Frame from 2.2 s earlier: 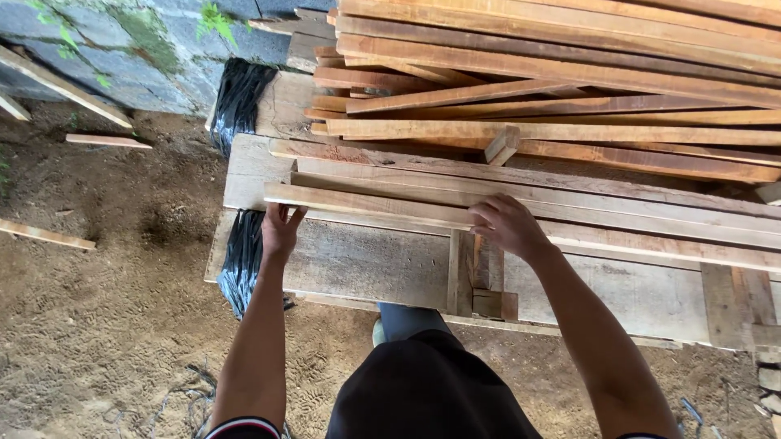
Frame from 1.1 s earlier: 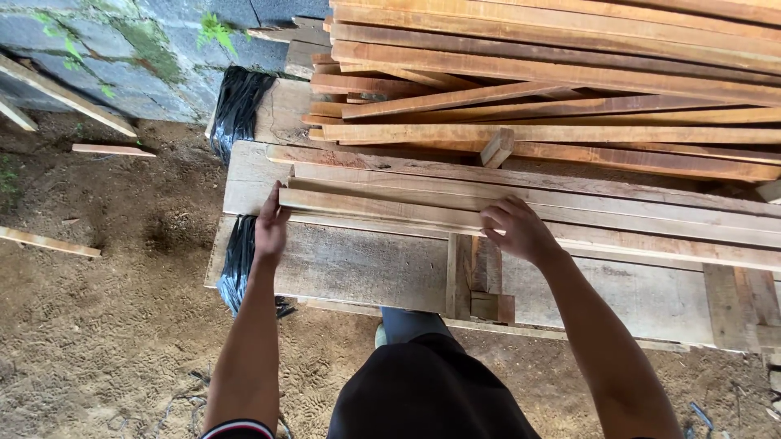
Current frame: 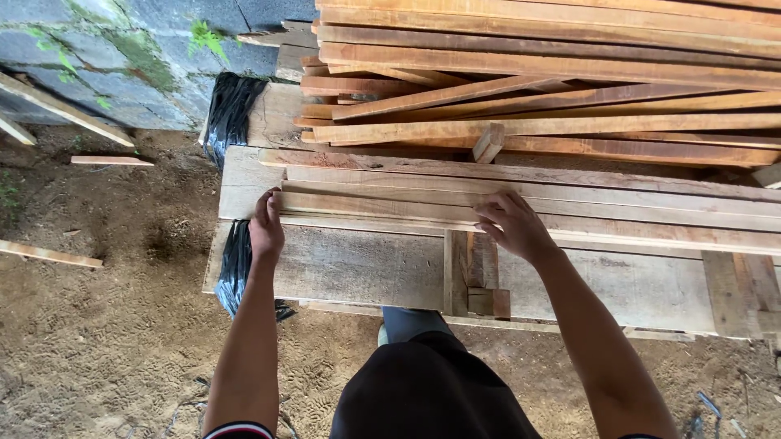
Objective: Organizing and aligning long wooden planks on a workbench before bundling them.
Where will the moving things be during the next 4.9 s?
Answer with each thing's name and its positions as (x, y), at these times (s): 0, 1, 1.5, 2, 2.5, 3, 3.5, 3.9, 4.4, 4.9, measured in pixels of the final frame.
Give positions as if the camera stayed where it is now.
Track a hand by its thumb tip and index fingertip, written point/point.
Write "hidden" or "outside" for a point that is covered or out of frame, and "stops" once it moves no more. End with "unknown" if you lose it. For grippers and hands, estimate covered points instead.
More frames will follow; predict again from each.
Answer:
pale pinkish wooden plank: (561, 226) (560, 227) (546, 219) stops
left hand: (272, 199)/(277, 192) (276, 189)/(285, 189) (278, 185)/(281, 187) (279, 184)/(281, 187) (278, 188)/(279, 188) (284, 176)/(283, 182) (286, 177)/(286, 174) (285, 177)/(281, 176) (297, 184)/(290, 184) (290, 173)/(285, 172)
right hand: (483, 226)/(479, 214) (476, 216)/(480, 203) (482, 217)/(478, 199) (476, 213)/(483, 199) (464, 215)/(477, 197) (475, 209)/(478, 198) (480, 199)/(488, 186) (502, 197)/(511, 185) stops

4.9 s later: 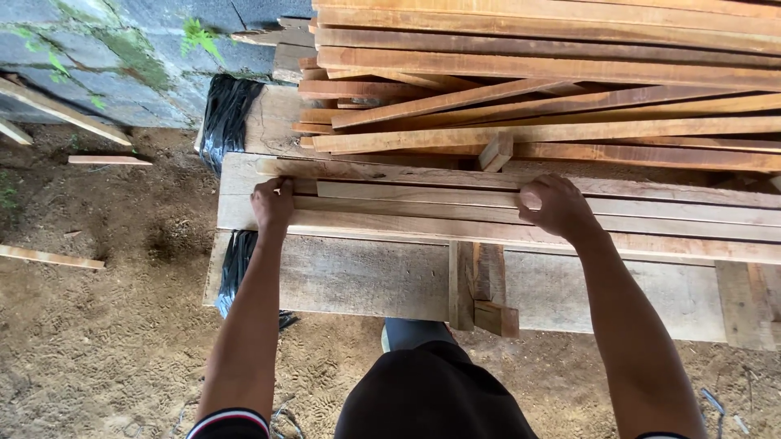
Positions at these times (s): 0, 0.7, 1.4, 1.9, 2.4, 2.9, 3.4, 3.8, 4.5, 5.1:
pale cream wooden plank: (585, 205) (584, 205) (582, 204) (580, 202) (581, 199) (584, 202) (586, 204) (578, 202) (571, 202) (567, 201)
left hand: (293, 182)/(287, 181) (302, 194)/(291, 185) (299, 187)/(297, 191) (293, 190)/(288, 191) (299, 186)/(291, 192) (305, 191)/(306, 189) (317, 184)/(311, 192) (300, 186)/(292, 196) (282, 183)/(280, 187) (273, 189)/(271, 186)
right hand: (519, 208)/(525, 195) (517, 210)/(524, 196) (517, 208)/(522, 194) (514, 206)/(522, 192) (514, 203)/(522, 191) (519, 203)/(529, 189) (527, 204)/(536, 193) (524, 206)/(532, 190) (497, 202)/(503, 189) (493, 200)/(498, 189)

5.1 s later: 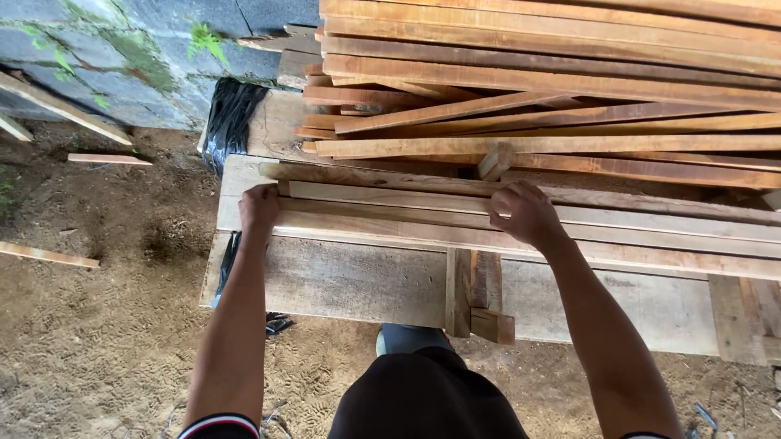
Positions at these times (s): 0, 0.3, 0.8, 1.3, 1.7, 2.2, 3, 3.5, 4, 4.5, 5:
rough reddish-brown wooden plank: (549, 195) (549, 195) (549, 195) (556, 196) (551, 193) (556, 197) (558, 198) (559, 199) (577, 205) stops
left hand: (274, 192)/(272, 189) (281, 195)/(285, 188) (287, 192)/(283, 184) (265, 178)/(262, 162) (278, 171)/(279, 153) (269, 165)/(281, 159) (276, 168)/(282, 172) (281, 168)/(287, 170) (282, 175)/(287, 167) (282, 167)/(288, 180) (279, 170)/(283, 172)
right hand: (491, 212)/(496, 201) (481, 212)/(487, 199) (482, 213)/(482, 203) (483, 203)/(477, 188) (445, 194)/(452, 172) (448, 189)/(455, 182) (434, 191)/(436, 176) (442, 191)/(449, 181) (469, 192)/(472, 187) (473, 187)/(474, 184) (468, 192)/(475, 184)

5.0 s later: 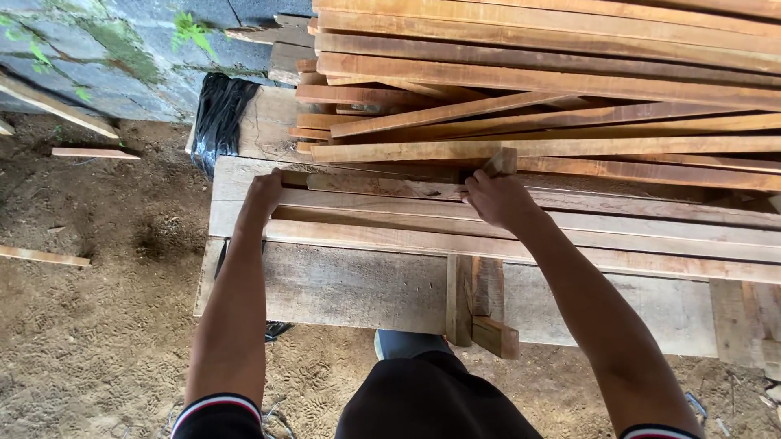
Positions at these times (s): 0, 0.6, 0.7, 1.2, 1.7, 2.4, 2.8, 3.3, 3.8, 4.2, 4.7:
left hand: (274, 177)/(278, 178) (280, 171)/(276, 167) (283, 161)/(280, 154) (376, 260)/(373, 194) (409, 255)/(419, 200) (433, 253)/(451, 198) (472, 263)/(471, 200) (545, 276)/(552, 210) (540, 267)/(548, 207) (533, 269)/(544, 209) (504, 246)/(547, 222)
right hand: (471, 197)/(479, 189) (437, 199)/(439, 184) (439, 214)/(437, 185) (476, 256)/(487, 209) (474, 250)/(489, 207) (545, 265)/(557, 213) (619, 270)/(644, 223) (659, 278)/(685, 229) (665, 268)/(703, 223) (669, 269)/(708, 230) (694, 264)/(705, 239)

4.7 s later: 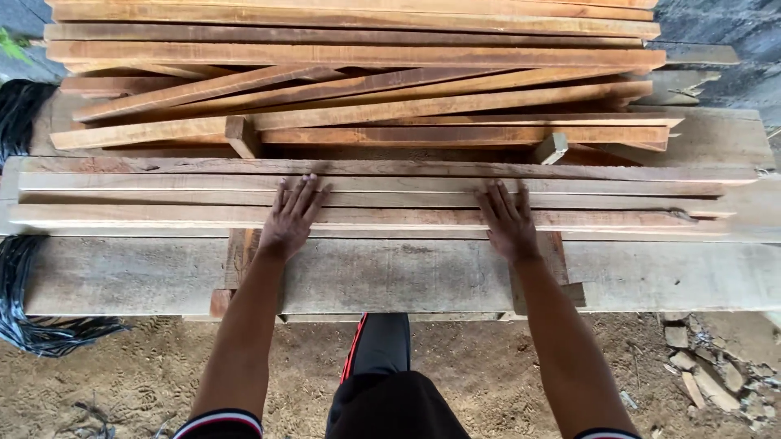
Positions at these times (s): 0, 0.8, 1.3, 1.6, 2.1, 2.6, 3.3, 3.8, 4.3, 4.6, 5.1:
pale pinkish wooden plank: (384, 217) (385, 226) (383, 247) (379, 256) (383, 254) (386, 250) (385, 273) (382, 263) (380, 270) stops
left hand: (302, 215)/(326, 186) (312, 218)/(325, 205) (315, 241)/(317, 235) (309, 254)/(316, 247) (303, 267)/(310, 253) (301, 262)/(307, 255) (372, 266)/(366, 266) (307, 253)/(293, 265) (307, 250)/(301, 257) (301, 247)/(295, 256) (302, 252)/(304, 258)
right hand: (489, 218)/(476, 190) (496, 227)/(484, 200) (496, 252)/(490, 225) (497, 260)/(493, 241) (499, 264)/(495, 247) (516, 269)/(514, 258) (424, 265)/(436, 270) (496, 248)/(508, 260) (487, 241)/(500, 256) (482, 244)/(505, 272) (482, 250)/(495, 258)

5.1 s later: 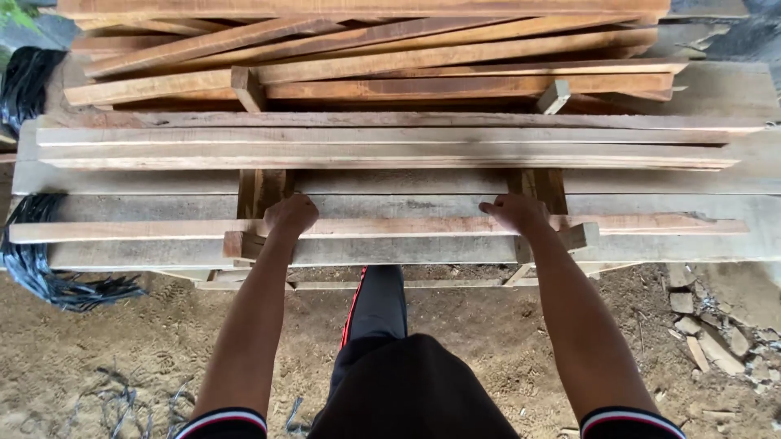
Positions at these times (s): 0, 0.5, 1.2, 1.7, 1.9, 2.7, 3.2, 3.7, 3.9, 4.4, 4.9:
light tan wooden plank: (387, 151) (387, 151) (389, 158) (387, 170) (391, 171) (388, 168) (390, 168) (389, 167) (383, 166) (383, 162) (385, 160)
pale cream wooden plank: (387, 135) (387, 135) (387, 135) (387, 135) (387, 135) (387, 140) (392, 151) (391, 148) (384, 144) (386, 141) (390, 144)
left hand: (306, 210)/(308, 218) (316, 172)/(301, 180) (307, 160)/(310, 172) (306, 171)/(307, 181) (306, 169)/(304, 181) (296, 151)/(295, 181) (301, 166)/(296, 184) (298, 167)/(291, 194) (293, 160)/(287, 191) (300, 158)/(294, 186) (295, 145)/(276, 149)
right hand: (483, 207)/(496, 218) (515, 155)/(515, 171) (520, 157)/(518, 168) (522, 166)/(519, 178) (522, 167)/(520, 180) (523, 168)/(523, 184) (498, 157)/(501, 153) (448, 176)/(459, 166) (442, 173)/(454, 166) (428, 165)/(440, 166) (434, 167)/(440, 165)

